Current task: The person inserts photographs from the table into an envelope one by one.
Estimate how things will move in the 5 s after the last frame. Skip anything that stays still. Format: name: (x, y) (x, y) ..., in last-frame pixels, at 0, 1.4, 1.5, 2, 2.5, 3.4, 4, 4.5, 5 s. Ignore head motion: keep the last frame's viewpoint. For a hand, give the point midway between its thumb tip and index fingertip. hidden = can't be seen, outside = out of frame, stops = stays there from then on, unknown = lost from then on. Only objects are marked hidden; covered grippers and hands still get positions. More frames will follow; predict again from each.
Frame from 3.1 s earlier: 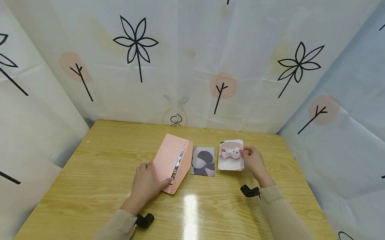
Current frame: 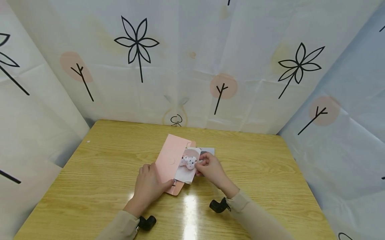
gray and white photo: (207, 152) (207, 152) (207, 152) (207, 152) (207, 152) (202, 162) (202, 162) (202, 162) (206, 162)
right hand: (196, 163) (184, 162) (184, 162) (190, 158) (202, 156) (210, 155) (208, 158) (209, 161) (214, 157)

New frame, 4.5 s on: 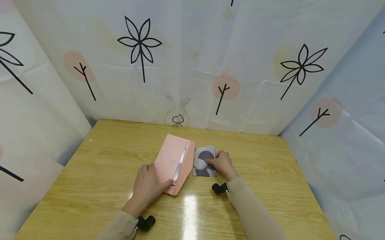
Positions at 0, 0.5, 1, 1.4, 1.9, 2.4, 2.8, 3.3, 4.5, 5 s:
gray and white photo: (205, 161) (208, 161) (211, 163) (213, 156) (217, 144) (206, 148) (198, 156) (203, 151) (186, 168) (184, 165)
right hand: (210, 161) (215, 158) (217, 157) (221, 150) (226, 141) (214, 146) (205, 153) (210, 150) (189, 164) (185, 165)

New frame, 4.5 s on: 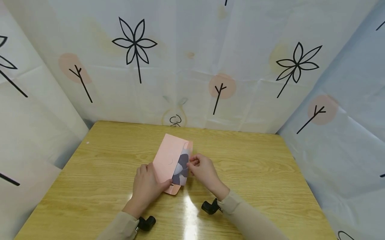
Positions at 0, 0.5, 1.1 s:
right hand: (187, 164) (184, 165) (179, 165)

